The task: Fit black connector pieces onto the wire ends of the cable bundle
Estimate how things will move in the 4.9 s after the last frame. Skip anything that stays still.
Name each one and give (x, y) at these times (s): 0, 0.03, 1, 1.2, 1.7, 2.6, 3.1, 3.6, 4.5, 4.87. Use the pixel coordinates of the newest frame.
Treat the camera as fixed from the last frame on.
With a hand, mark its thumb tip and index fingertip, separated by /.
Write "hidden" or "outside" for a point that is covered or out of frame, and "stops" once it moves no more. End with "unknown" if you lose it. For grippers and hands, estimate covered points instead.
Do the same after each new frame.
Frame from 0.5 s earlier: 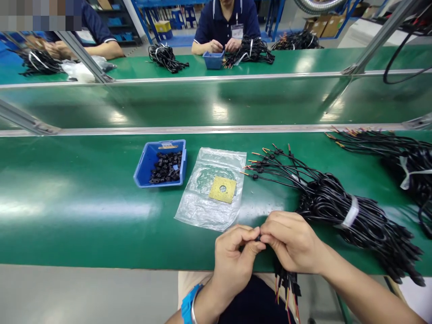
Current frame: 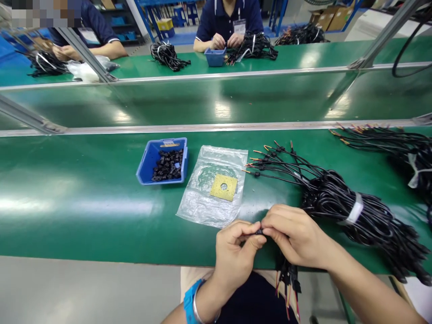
tied black cable bundle: (351, 210) (351, 210) (353, 209) (351, 210) (348, 208) (350, 193) (352, 192) (340, 200) outside outside
small black connector piece: (259, 232) (260, 232) (277, 256) hidden hidden hidden hidden hidden hidden hidden
left hand: (265, 235)/(264, 231) (265, 236)/(264, 232) (255, 265)/(271, 250) (256, 254)/(275, 253) (255, 240)/(263, 237) (250, 234)/(247, 223) (252, 235)/(247, 223) (280, 250)/(274, 220) outside/(368, 271) unknown
right hand: (268, 227)/(266, 236) (268, 227)/(266, 237) (283, 242)/(283, 255) (299, 256)/(284, 257) (288, 245)/(288, 244) (299, 202)/(310, 200) (299, 191)/(311, 192) (297, 228)/(278, 204) outside outside

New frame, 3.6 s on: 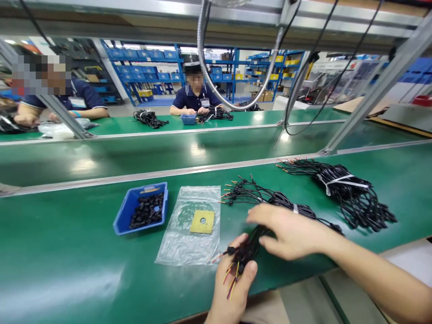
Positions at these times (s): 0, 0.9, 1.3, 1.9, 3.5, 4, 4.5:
tied black cable bundle: (287, 212) (380, 256) (352, 301) (315, 296) hidden hidden (41, 248)
left hand: (252, 263)/(246, 239) (294, 313)/(315, 262) (348, 289)/(326, 229) (339, 291)/(293, 232) unknown
right hand: (261, 240)/(245, 224) (374, 268)/(394, 221) outside/(378, 282) outside/(339, 283) unknown

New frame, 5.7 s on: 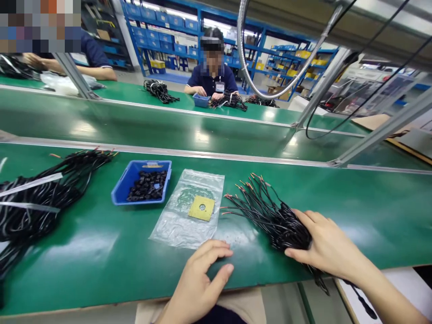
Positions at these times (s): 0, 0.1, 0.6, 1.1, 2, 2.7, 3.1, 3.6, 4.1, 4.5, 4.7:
tied black cable bundle: (294, 232) (296, 234) (304, 239) (300, 241) (303, 241) (298, 240) (302, 237) stops
small black connector piece: hidden hidden hidden hidden hidden hidden hidden hidden (204, 205) (212, 210) (214, 225)
left hand: (227, 266)/(233, 257) (227, 266)/(233, 257) (228, 265)/(233, 252) (214, 254)/(211, 231) (201, 255)/(205, 250) (227, 273)/(232, 271) (163, 212)/(176, 209) (152, 190)/(156, 190) (202, 206)/(204, 203) (208, 211)/(220, 200) (215, 230)/(219, 216)
right hand: (287, 244)/(290, 212) (287, 245)/(293, 212) (258, 224)/(253, 217) (241, 234)/(235, 224) (240, 233)/(238, 227) (237, 267)/(226, 263) (238, 264)/(227, 258) (238, 263)/(232, 258) (240, 261)/(234, 257) (241, 258)/(235, 251) (246, 252)/(240, 247)

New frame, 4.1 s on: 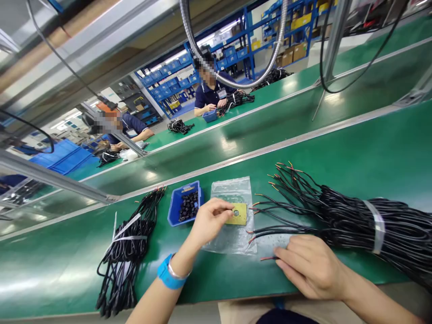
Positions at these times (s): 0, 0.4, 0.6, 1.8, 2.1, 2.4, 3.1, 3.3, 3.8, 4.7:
small black connector piece: (233, 210) (244, 212) (245, 228) (247, 250) (248, 250) (248, 250) (260, 255) (267, 256) (271, 258) (274, 256)
left hand: (231, 211)/(233, 208) (240, 214)/(248, 201) (247, 232)/(247, 218) (250, 253)/(246, 246) (250, 255)/(246, 247) (250, 253)/(245, 245) (262, 260)/(259, 250) (266, 258)/(266, 251) (273, 263)/(272, 251) (276, 261)/(275, 251)
right hand: (282, 261)/(274, 256) (282, 258)/(273, 251) (284, 251)/(273, 247) (272, 249)/(262, 247) (273, 248)/(262, 246) (273, 252)/(264, 250) (273, 256)/(263, 253) (277, 257)/(271, 252) (279, 254)/(276, 258) (284, 255)/(280, 257)

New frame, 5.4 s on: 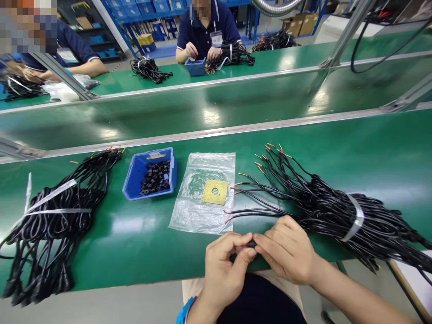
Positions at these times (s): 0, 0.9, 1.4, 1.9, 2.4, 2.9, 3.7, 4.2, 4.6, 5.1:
small black connector piece: (251, 244) (256, 246) (260, 245) (260, 242) (259, 242) (259, 245) (288, 282) stops
small black connector piece: hidden hidden hidden hidden hidden hidden hidden (151, 176) (183, 198) (221, 194)
left hand: (253, 248)/(257, 240) (260, 251)/(259, 244) (261, 254)/(255, 229) (249, 248)/(243, 225) (247, 244)/(240, 225) (244, 251)/(242, 229) (169, 198)/(178, 190) (156, 181)/(159, 177) (185, 198)/(185, 195) (219, 197)/(230, 184)
right hand: (262, 246)/(256, 242) (265, 247)/(257, 244) (268, 246)/(261, 246) (268, 246)/(261, 246) (267, 246)/(259, 244) (267, 248)/(259, 245) (244, 231)/(243, 233) (247, 236)/(244, 240) (254, 239)/(247, 241) (253, 240)/(245, 242)

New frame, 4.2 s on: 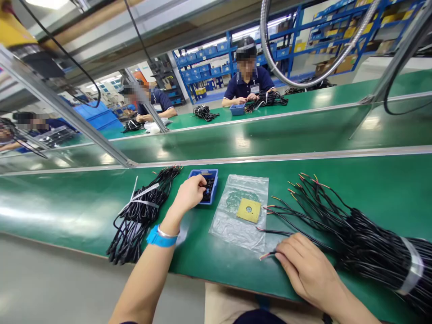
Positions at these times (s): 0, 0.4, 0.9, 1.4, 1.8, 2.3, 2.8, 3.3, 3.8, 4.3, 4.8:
small black connector piece: (205, 186) (230, 205) (256, 211) (265, 246) (265, 245) (263, 242) (264, 242) (264, 242) (265, 247) (281, 255) (286, 262)
left hand: (207, 191)/(210, 188) (233, 204)/(230, 203) (253, 213)/(264, 203) (268, 252)/(265, 242) (270, 251)/(266, 239) (267, 247)/(264, 235) (267, 246)/(265, 235) (266, 244)/(264, 235) (268, 250)/(268, 240) (285, 259)/(282, 254) (287, 266)/(292, 262)
right hand: (281, 253)/(277, 257) (287, 255)/(281, 256) (286, 256)/(279, 256) (296, 254)/(292, 251) (293, 254)/(287, 252) (290, 258)/(284, 255) (290, 259)/(284, 255) (291, 259)/(283, 255) (292, 255)/(285, 252) (297, 260)/(290, 259) (296, 263)/(294, 273)

